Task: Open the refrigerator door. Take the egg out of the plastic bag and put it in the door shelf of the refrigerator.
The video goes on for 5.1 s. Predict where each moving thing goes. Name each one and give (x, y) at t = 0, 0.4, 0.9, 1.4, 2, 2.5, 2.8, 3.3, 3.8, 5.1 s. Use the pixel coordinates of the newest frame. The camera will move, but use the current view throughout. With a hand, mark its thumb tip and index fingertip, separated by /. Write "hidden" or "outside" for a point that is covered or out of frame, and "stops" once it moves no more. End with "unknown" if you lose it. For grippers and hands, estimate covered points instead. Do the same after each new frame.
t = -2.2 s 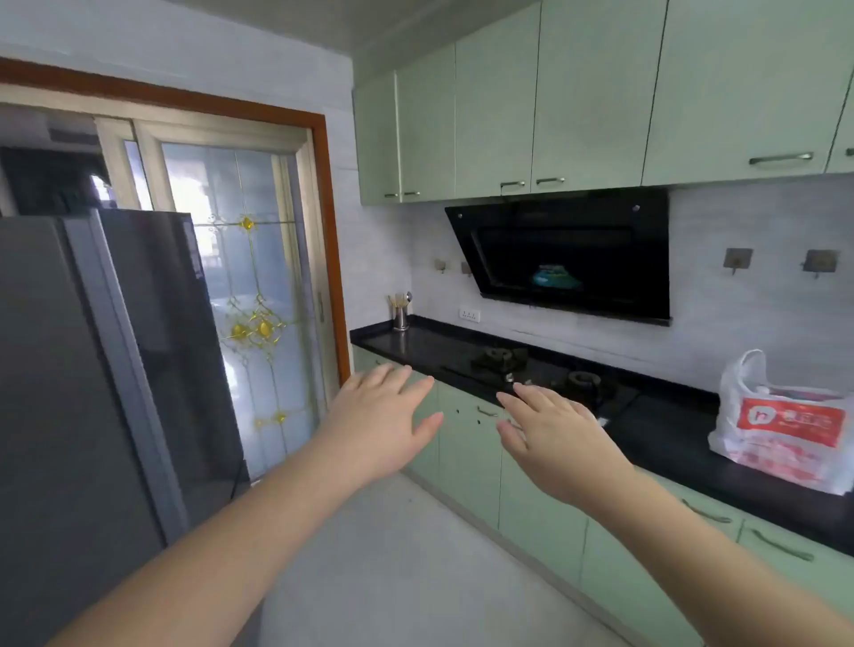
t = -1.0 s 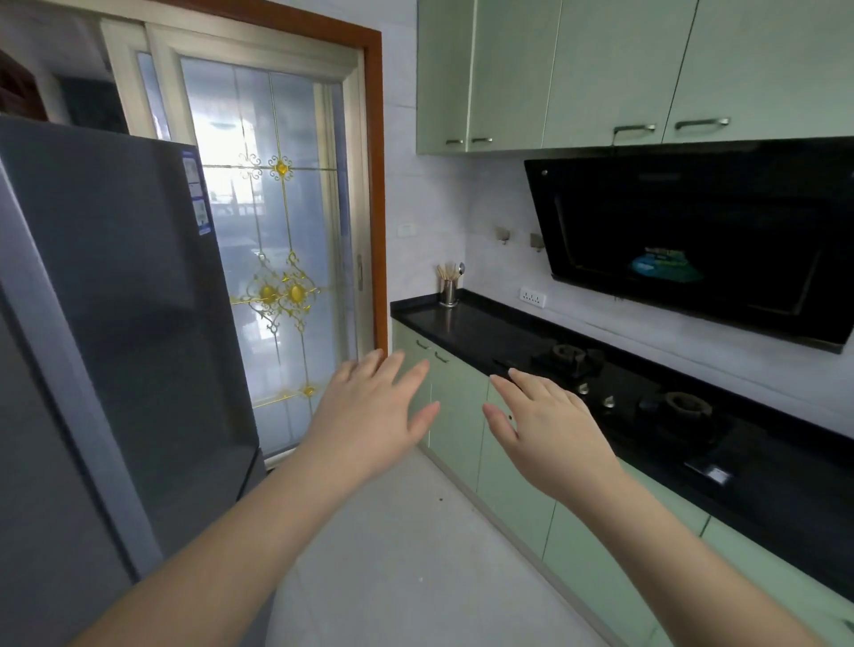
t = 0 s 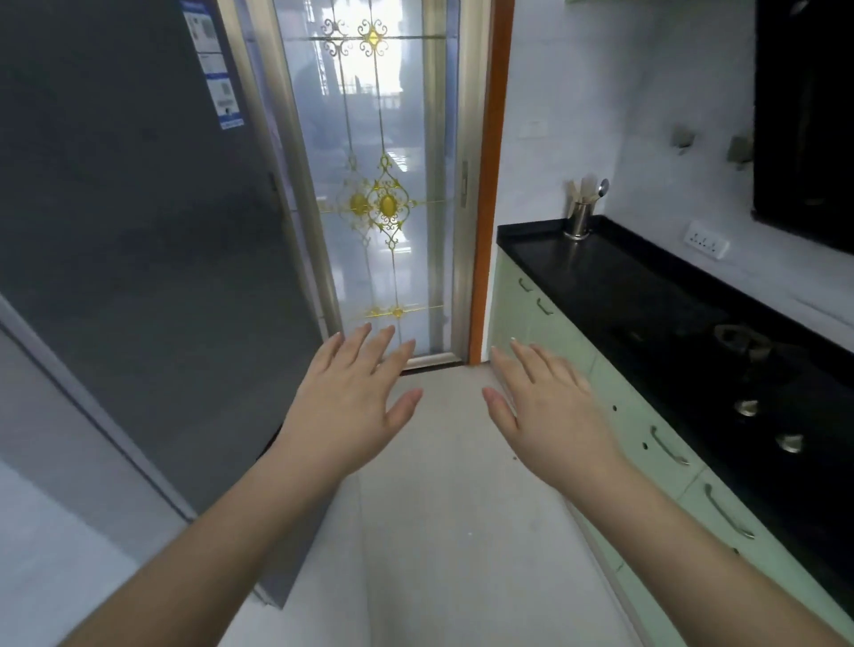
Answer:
grey upper refrigerator door: (147, 233) (147, 233) (147, 233) (147, 233) (147, 233) (124, 193) (122, 193) (133, 195) (200, 209) (376, 202)
left hand: (414, 389)/(400, 351) (287, 377)/(271, 351) (158, 372)/(129, 357) (104, 369)/(52, 364) (90, 372)/(17, 374) (63, 338)/outside (66, 319)/outside (69, 321)/(23, 337) (143, 326)/(101, 335) (363, 324)/(350, 295)
right hand: (489, 390)/(500, 360) (346, 345)/(347, 313) (206, 341)/(208, 322) (152, 328)/(126, 315) (75, 323)/(12, 296) (15, 278)/outside (23, 275)/outside (24, 278)/outside (120, 270)/(39, 235) (382, 257)/(368, 223)

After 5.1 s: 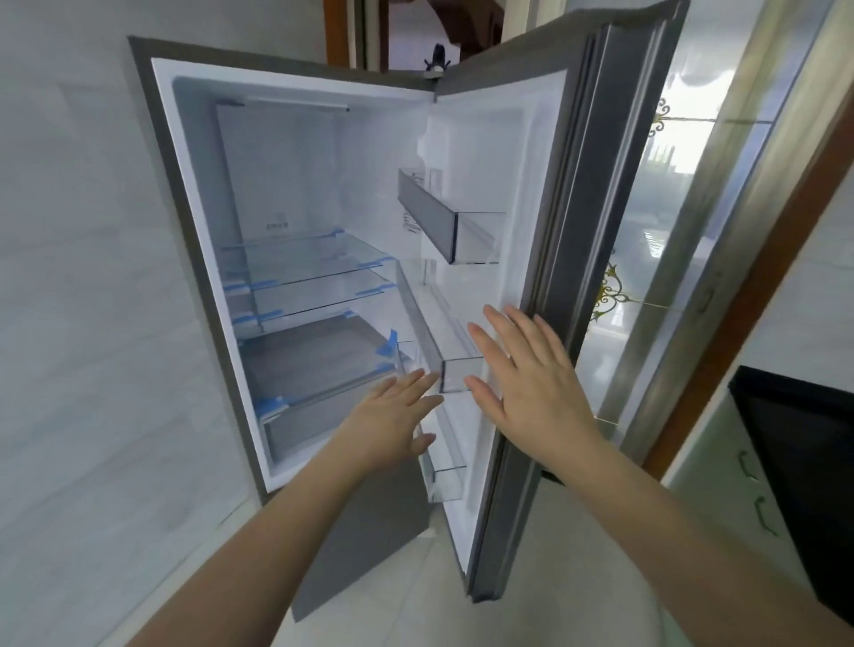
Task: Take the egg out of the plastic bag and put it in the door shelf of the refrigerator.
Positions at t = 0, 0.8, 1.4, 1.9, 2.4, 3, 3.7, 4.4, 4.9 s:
grey upper refrigerator door: (514, 300) (531, 286) (541, 270) (545, 260) (540, 259) (529, 261) stops
left hand: (436, 428)/(444, 387) (501, 363)/(511, 322) (490, 330)/(504, 295) (494, 324)/(507, 290) (490, 334)/(500, 295) (500, 332)/(509, 302) (549, 354)/(564, 327) (571, 438)/(625, 412) outside
right hand: (471, 371)/(479, 323) (557, 381)/(568, 350) (548, 348)/(560, 315) (551, 343)/(573, 305) (548, 345)/(566, 298) (548, 347)/(577, 313) (579, 386)/(610, 362) (586, 503)/(653, 491) unknown

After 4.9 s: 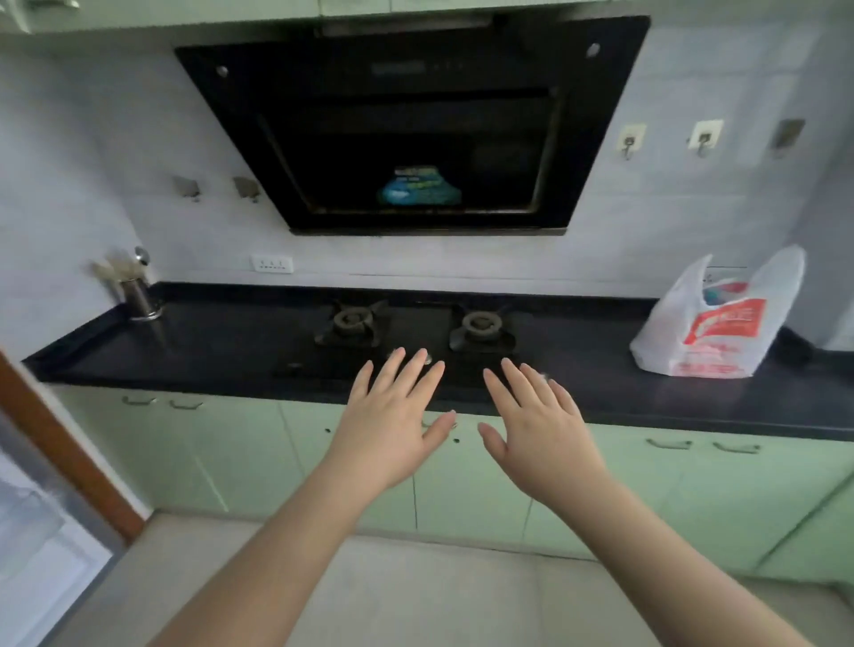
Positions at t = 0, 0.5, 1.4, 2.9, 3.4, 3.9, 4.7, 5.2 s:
white and red plastic bag: (714, 327) (714, 327) (714, 327) (714, 327) (725, 328) (723, 336) (711, 361) (704, 377)
left hand: (454, 409)/(441, 354) (722, 389)/(707, 336) (755, 307)/(756, 274) (767, 298)/(765, 279) (741, 294)/(734, 286) (719, 294)/(718, 281) (698, 345)/(677, 302) (688, 360)/(665, 328)
right hand: (482, 428)/(493, 377) (774, 428)/(795, 374) (791, 335)/(821, 302) (787, 286)/(790, 271) (758, 288)/(750, 273) (771, 305)/(769, 282) (764, 342)/(765, 313) (758, 356)/(746, 338)

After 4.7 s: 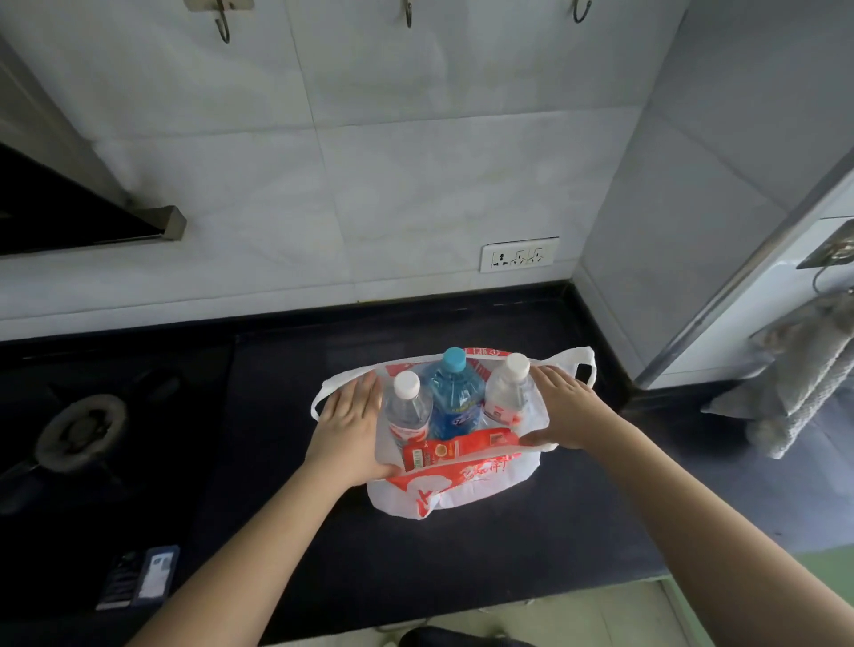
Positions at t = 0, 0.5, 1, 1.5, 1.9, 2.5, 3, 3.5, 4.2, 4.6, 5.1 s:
white and red plastic bag: (456, 447) (455, 460) (456, 462) (464, 457) (461, 453) (463, 471) (464, 458) stops
red food packet: (460, 446) (460, 446) (460, 446) (466, 453) (463, 467) (466, 504) stops
light brown egg: hidden hidden hidden hidden hidden (451, 460) (457, 460) hidden hidden (458, 489) (395, 507)
light brown egg: hidden hidden hidden hidden hidden (486, 458) hidden hidden hidden (498, 473) (483, 505)
left hand: (407, 464)/(380, 370) (408, 470)/(387, 394) (413, 480)/(377, 427) (421, 486)/(419, 446) (455, 497)/(454, 447) (449, 538)/(448, 524) (457, 480)/(459, 442) (446, 493)/(452, 466) (444, 500)/(452, 467) (461, 496)/(457, 463) (386, 475)/(415, 476)
right hand: (514, 440)/(530, 361) (506, 463)/(509, 394) (509, 466)/(526, 413) (500, 478)/(495, 456) (486, 486)/(472, 453) (493, 531)/(491, 525) (478, 471)/(466, 443) (476, 477)/(468, 454) (495, 485)/(483, 452) (504, 464)/(495, 452) (476, 479)/(458, 478)

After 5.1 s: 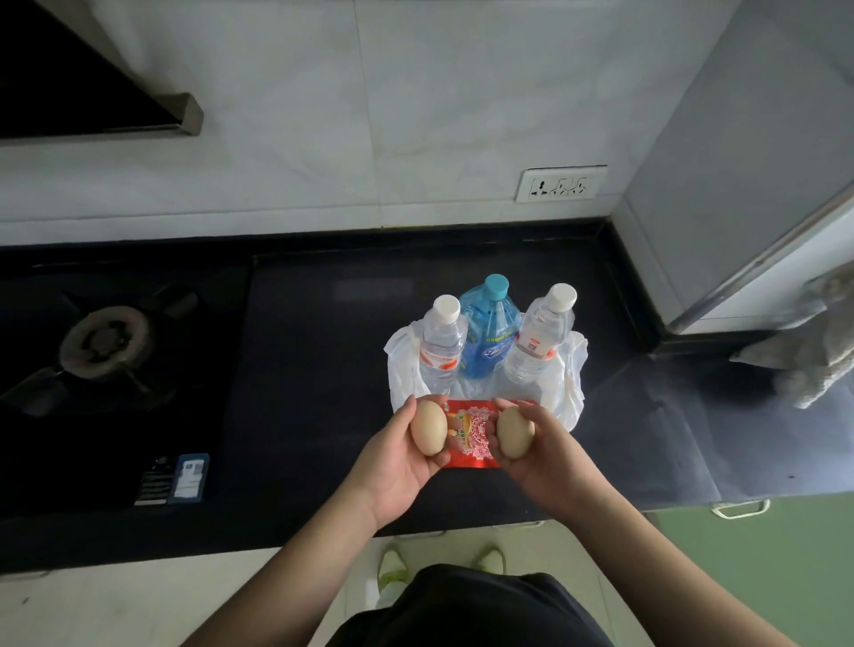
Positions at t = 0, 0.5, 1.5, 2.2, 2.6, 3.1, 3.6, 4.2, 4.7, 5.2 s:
light brown egg: (428, 427) (329, 429) (244, 624) outside hidden hidden hidden hidden hidden hidden
light brown egg: (515, 431) (449, 428) (357, 508) outside hidden hidden hidden hidden hidden hidden
left hand: (420, 396)/(448, 400) (322, 401)/(342, 401) (216, 589)/(238, 569) outside unknown
right hand: (510, 406)/(490, 404) (441, 400)/(426, 400) (331, 482)/(313, 483) outside unknown

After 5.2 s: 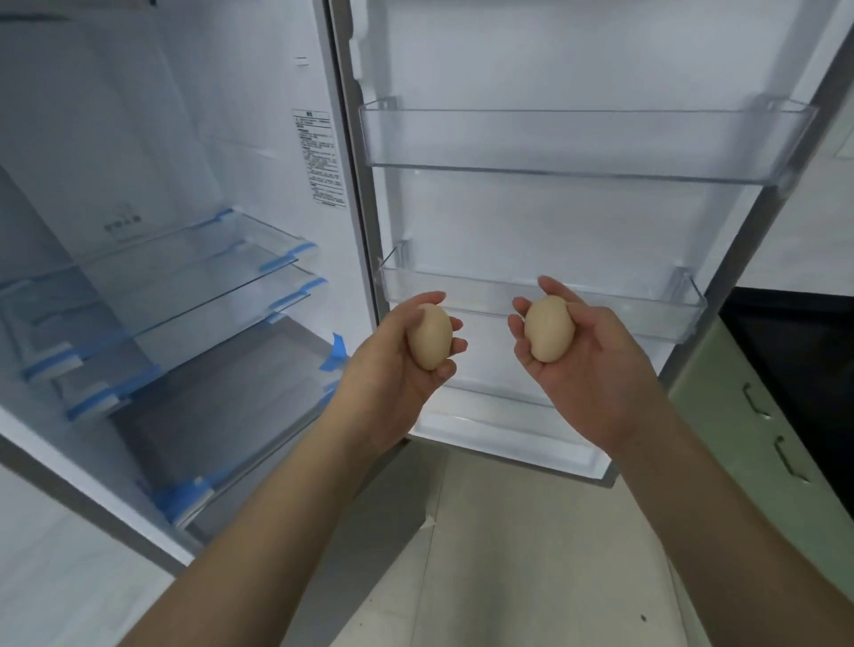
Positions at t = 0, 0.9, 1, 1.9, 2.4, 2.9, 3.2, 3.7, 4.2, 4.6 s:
light brown egg: (430, 336) (435, 231) (441, 234) (473, 282) (481, 283) (476, 281) stops
light brown egg: (548, 328) (530, 243) (529, 247) (514, 284) stops
left hand: (424, 311)/(449, 299) (440, 223)/(451, 211) (446, 240)/(455, 215) (475, 295)/(488, 269) (483, 283)/(487, 269) (483, 264)/(477, 253) (485, 258)/(474, 243) (477, 277)/(473, 242) (447, 310)/(464, 276) (525, 378)/(555, 344)
right hand: (558, 304)/(533, 281) (523, 231)/(509, 213) (517, 232)/(506, 219) (493, 284)/(493, 262) (498, 282)/(506, 263) (502, 263)/(511, 258) (509, 257)/(519, 252) (511, 265)/(523, 259) (481, 333)/(514, 310) (572, 425)/(627, 410)

